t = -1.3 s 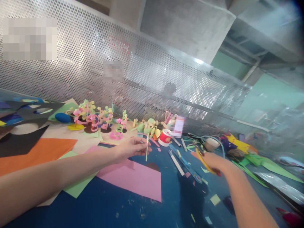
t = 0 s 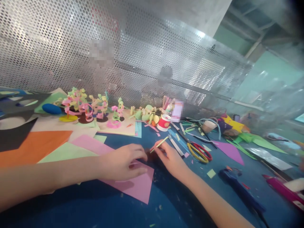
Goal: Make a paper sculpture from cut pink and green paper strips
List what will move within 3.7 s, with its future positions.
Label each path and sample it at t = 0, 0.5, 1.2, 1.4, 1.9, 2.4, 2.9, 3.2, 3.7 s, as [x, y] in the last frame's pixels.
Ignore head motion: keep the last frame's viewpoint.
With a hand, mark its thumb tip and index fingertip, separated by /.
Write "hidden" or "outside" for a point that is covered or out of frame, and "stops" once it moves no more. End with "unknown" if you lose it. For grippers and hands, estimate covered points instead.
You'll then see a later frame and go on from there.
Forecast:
blue glue gun: [237, 186] [237, 186] [237, 186] [237, 186] [237, 186] [254, 167] [184, 158] stops
left hand: [146, 170]/[148, 163] [153, 164]/[156, 162] [153, 157]/[157, 155] [160, 151]/[160, 151] [163, 149]/[161, 151] [162, 148]/[160, 150] [160, 147]/[158, 148] stops
right hand: [157, 148]/[155, 149] [159, 149]/[159, 151] [159, 153]/[159, 155] [159, 153]/[158, 155] [233, 171]/[240, 176] [238, 175]/[243, 188] [175, 157]/[182, 174] [174, 159]/[182, 172] [174, 159]/[181, 171]

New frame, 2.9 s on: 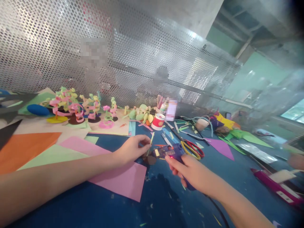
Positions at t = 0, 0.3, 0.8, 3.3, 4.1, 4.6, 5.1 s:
blue glue gun: [173, 156] [173, 155] [172, 154] [221, 165] [217, 169] stops
right hand: [166, 156]/[173, 172] [165, 157]/[172, 170] [165, 157]/[172, 169] [215, 164]/[222, 167] [148, 151]/[150, 154] stops

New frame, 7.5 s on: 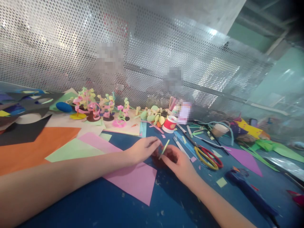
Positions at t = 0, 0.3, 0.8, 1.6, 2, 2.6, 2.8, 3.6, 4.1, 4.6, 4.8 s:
thin green paper stick: [164, 149] [164, 149] [164, 150] [161, 138] stops
brown paper disc: [159, 160] [159, 160] [158, 161] [156, 148] stops
pink paper sheet: [125, 173] [125, 173] [125, 173] [118, 172] [127, 175] [153, 174] [154, 174] [157, 172] [157, 171] [157, 168] [154, 168]
left hand: [161, 142]/[162, 150] [151, 125]/[155, 135] [139, 123]/[138, 133] [119, 156]/[125, 157] [147, 158]/[149, 159] [136, 197]/[141, 188] [137, 186]/[140, 190] [138, 174]/[128, 176] [138, 172]/[127, 176] outside/[195, 205] outside/[191, 203]
right hand: [164, 156]/[162, 152] [177, 150]/[173, 150] [160, 168]/[160, 156] [162, 146]/[168, 143] [159, 194]/[149, 187] [185, 194]/[179, 191] [189, 194]/[184, 193] [188, 186]/[197, 196] stops

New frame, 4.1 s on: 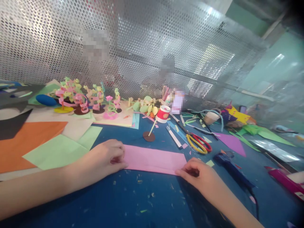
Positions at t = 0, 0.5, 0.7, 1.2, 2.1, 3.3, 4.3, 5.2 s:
left hand: [128, 161]/[117, 166] outside/[181, 186] outside/[178, 184] outside/[177, 182] outside/[178, 186] [181, 221]/[181, 182] [181, 217]/[180, 180] [142, 166]/[146, 165]
right hand: [177, 169]/[185, 177] [177, 169]/[184, 176] [177, 170]/[186, 176] [177, 169]/[186, 177] [188, 170]/[192, 176] [184, 170]/[191, 167] [194, 170]/[195, 169] [175, 179]/[162, 172]

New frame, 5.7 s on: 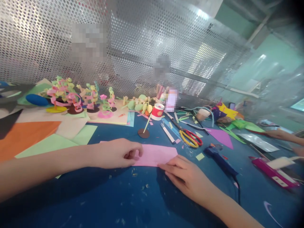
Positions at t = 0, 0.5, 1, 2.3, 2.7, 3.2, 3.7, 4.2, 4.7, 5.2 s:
pink paper sheet: [141, 155] [141, 154] [138, 155] [132, 156] stops
left hand: [134, 160]/[138, 160] [136, 161]/[148, 167] [119, 164]/[127, 168] [98, 163]/[108, 166] [94, 162]/[106, 166] [92, 162]/[101, 162] [85, 161]/[92, 161] [103, 163]/[107, 154] [100, 165]/[110, 154] [88, 164]/[109, 155]
right hand: [169, 173]/[156, 166] [163, 176]/[150, 167] [162, 174]/[152, 171] [132, 177]/[121, 166] [132, 177]/[122, 167] [124, 177]/[112, 167] [118, 179]/[107, 167] [118, 178]/[107, 167] [118, 177]/[107, 166] [125, 180]/[115, 168]

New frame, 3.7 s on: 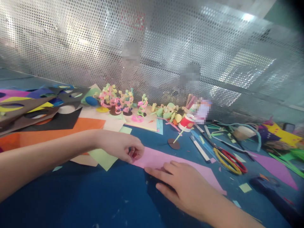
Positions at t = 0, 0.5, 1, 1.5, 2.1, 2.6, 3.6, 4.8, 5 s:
pink paper sheet: [169, 163] [170, 163] [170, 164] [170, 164] [171, 165] [173, 166] [183, 153] [168, 165] [168, 164]
left hand: [130, 160]/[136, 161] [145, 166]/[146, 158] [142, 167]/[149, 158] [133, 164]/[148, 159] [132, 162]/[146, 160] [131, 159]/[146, 162] [156, 118]/[175, 136] [170, 150]/[165, 159] [169, 150]/[162, 161]
right hand: [158, 187]/[146, 171] [158, 185]/[146, 170] [158, 184]/[146, 170] [165, 189]/[153, 173] [199, 199]/[186, 183] [238, 210]/[224, 196] [199, 142]/[188, 144] [184, 147]/[187, 155] [185, 145]/[183, 151]

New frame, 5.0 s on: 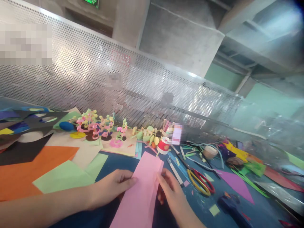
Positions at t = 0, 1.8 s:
red and yellow scissors: [198, 179] [206, 166]
pink paper sheet: [140, 195] [140, 178]
left hand: [140, 178]/[134, 192] [139, 153]/[143, 149]
right hand: [156, 171]/[157, 178] [200, 153]/[191, 160]

